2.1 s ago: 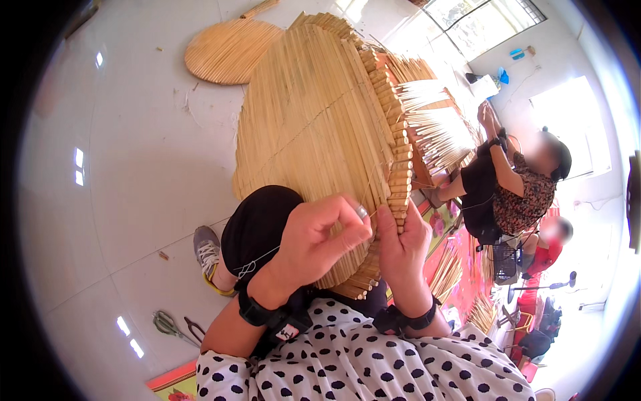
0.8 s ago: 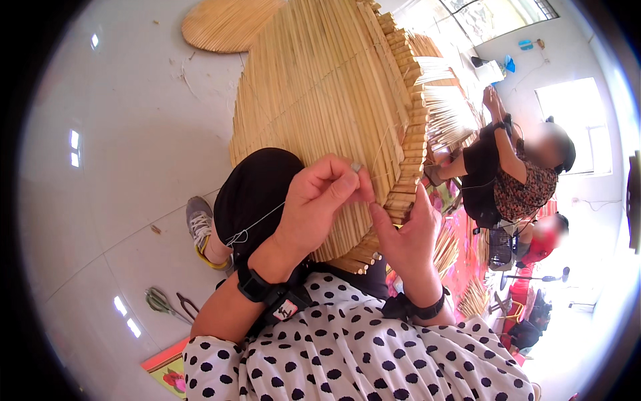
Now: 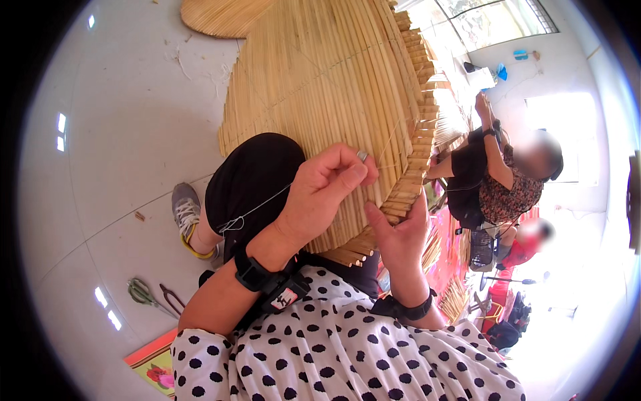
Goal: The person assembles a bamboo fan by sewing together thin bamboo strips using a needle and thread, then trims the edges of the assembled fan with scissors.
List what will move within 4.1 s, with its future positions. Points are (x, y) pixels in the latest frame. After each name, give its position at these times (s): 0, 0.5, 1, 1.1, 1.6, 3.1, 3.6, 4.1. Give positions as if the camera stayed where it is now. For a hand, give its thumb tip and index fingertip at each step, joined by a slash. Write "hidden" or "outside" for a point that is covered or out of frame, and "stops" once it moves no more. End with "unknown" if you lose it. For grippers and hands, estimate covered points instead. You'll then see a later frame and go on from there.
needle with white thread: (379, 167) (378, 172) (380, 171) (380, 170) (335, 173) (335, 204) (262, 213) (252, 216)
left hand: (362, 168)/(365, 175) (364, 170)/(362, 181) (363, 172)/(363, 179) (364, 173)/(364, 180) (327, 178)/(316, 186) (343, 218)/(329, 218) (174, 208)/(168, 192) (220, 226)/(216, 219)
right hand: (368, 203)/(392, 187) (378, 191)/(395, 183) (385, 184)/(396, 178) (388, 183)/(397, 175) (389, 179)/(394, 173) (385, 183)/(400, 176) (397, 172)/(409, 161) (404, 169)/(413, 155)

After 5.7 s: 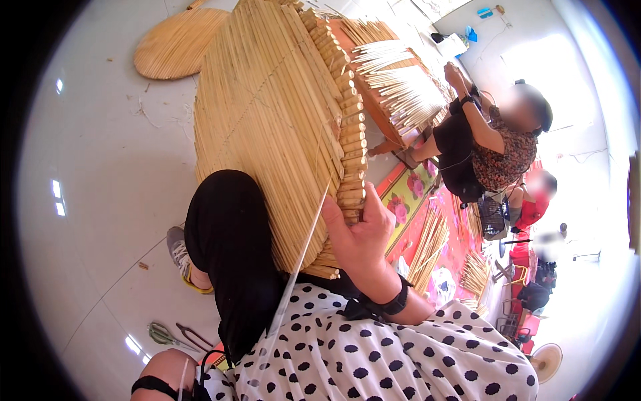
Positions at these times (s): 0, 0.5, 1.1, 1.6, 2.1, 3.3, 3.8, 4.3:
unfinished bamboo strip fan: (280, 125) (281, 121) (276, 121) (271, 119) (271, 118) (268, 119) (269, 121) (267, 110)
needle with white thread: hidden hidden (142, 265) (300, 186) (241, 215) (287, 188) (294, 193) (299, 191)
right hand: (324, 196)/(342, 197) (322, 197)/(342, 194) (324, 197)/(343, 189) (326, 201)/(340, 186) (325, 207)/(333, 188) (328, 194)/(340, 187) (326, 197)/(337, 185) (321, 199)/(333, 183)

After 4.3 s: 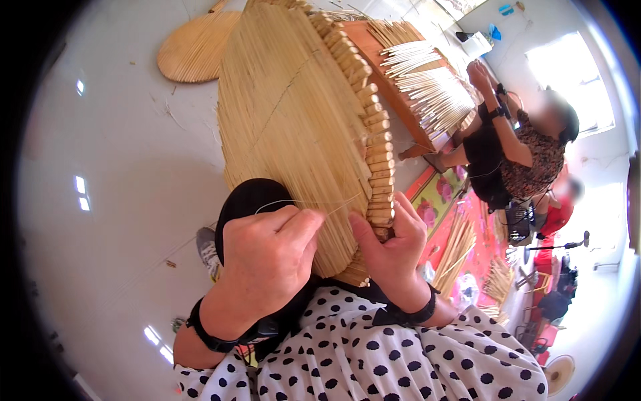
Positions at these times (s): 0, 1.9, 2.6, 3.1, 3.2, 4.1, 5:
unfinished bamboo strip fan: (298, 125) (283, 146) (266, 152) (261, 139) (263, 138) (267, 137) (280, 143)
needle with white thread: (333, 211) (318, 228) (278, 247) hidden hidden hidden (302, 226)
left hand: (313, 229)/(315, 221) (290, 252)/(296, 240) (261, 261)/(268, 248) (258, 259)/(258, 257) (256, 257)/(256, 255) (255, 260)/(260, 257) (290, 234)/(286, 226)
right hand: (353, 215)/(365, 200) (340, 257)/(350, 216) (317, 295)/(313, 222) (321, 294)/(318, 218) (319, 292)/(318, 216) (323, 293)/(320, 216) (316, 278)/(328, 210)

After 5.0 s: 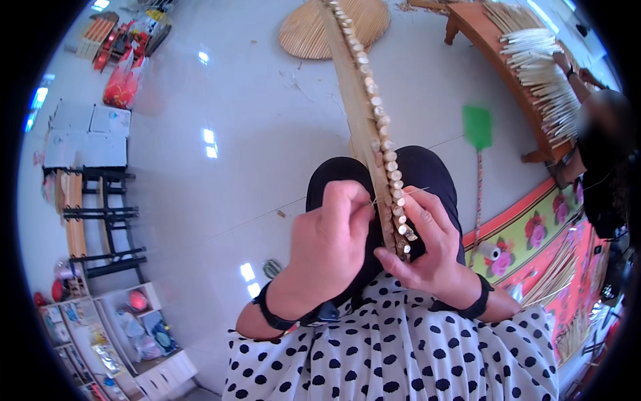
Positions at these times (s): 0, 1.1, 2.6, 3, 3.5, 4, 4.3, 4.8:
unfinished bamboo strip fan: (369, 125) (352, 116) (392, 169) (399, 138) (365, 123) (368, 162) (360, 160) (351, 194)
needle with white thread: (375, 202) (388, 200) (342, 195) hidden hidden hidden hidden hidden
left hand: (364, 206)/(359, 197) (326, 210)/(326, 217) (321, 156)/(328, 168) (325, 66)/(329, 77) (295, 8)/(295, 19) (360, 14)/(349, 20) (387, 32)/(373, 34) (423, 158)/(403, 152)
right hand: (379, 252)/(401, 193) (382, 245)/(390, 199) (378, 159)/(377, 147) (408, 116)/(417, 93) (364, 60)/(385, 51) (392, 87)/(420, 99) (404, 108)/(425, 124) (410, 212)/(422, 191)

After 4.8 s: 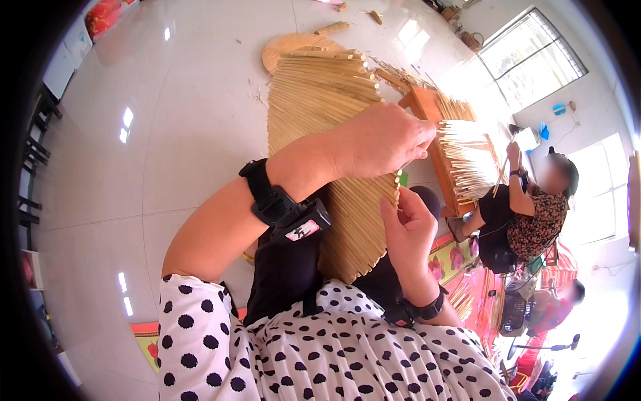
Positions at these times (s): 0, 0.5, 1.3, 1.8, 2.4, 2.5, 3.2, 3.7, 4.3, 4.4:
unfinished bamboo strip fan: (335, 180) (359, 174) (330, 144) (349, 142) (349, 141) (350, 143) (348, 141) (349, 146) stops
needle with white thread: hidden hidden hidden (378, 145) (378, 145) (378, 145) (390, 173) (313, 195) (329, 211) (330, 221)
dark metal pliers: hidden hidden (208, 292) (199, 209) (345, 218) (355, 218) (368, 206) (294, 228) (263, 226) (224, 208)
left hand: (424, 150)/(411, 146) (428, 138)/(424, 131) (212, 293)/(202, 290) (200, 204)/(208, 202) (351, 237)/(344, 234) (360, 236)/(353, 230) (365, 224)/(358, 219) (301, 231)/(290, 239) (274, 234)/(266, 235) (238, 220)/(233, 221)
right hand: (384, 198)/(391, 187) (407, 184)/(417, 203) (419, 177)/(418, 197) (400, 177)/(407, 193) (398, 177)/(408, 196) (399, 177)/(408, 196) (396, 176)/(404, 191) (394, 176)/(403, 188) (357, 226)/(353, 206) (355, 231)/(353, 214)

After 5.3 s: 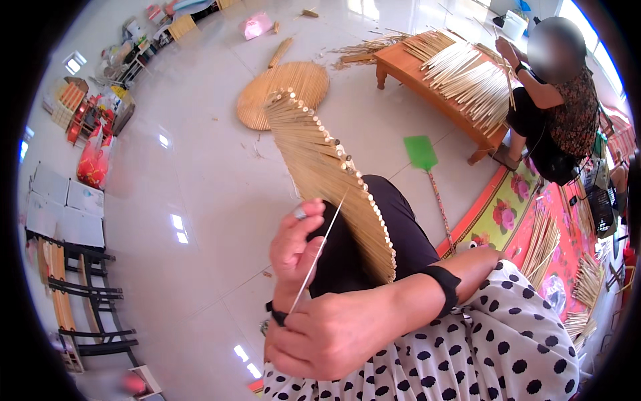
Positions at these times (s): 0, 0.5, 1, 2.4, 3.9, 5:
unfinished bamboo strip fan: (330, 178) (330, 178) (313, 168) (308, 168) (315, 175) (303, 199)
needle with white thread: (312, 266) (315, 229) (330, 214) (226, 241) (250, 237) (338, 298)
left hand: (320, 233)/(316, 219) (310, 235)/(311, 236) (310, 206)/(317, 203) (205, 231)/(210, 232) (227, 254)/(230, 249) (299, 301)/(304, 298)
right hand: (299, 351)/(304, 341) (380, 189)/(382, 178) (349, 176)/(346, 168) (355, 218)/(350, 188) (376, 186)/(390, 188) (404, 290)/(401, 285)

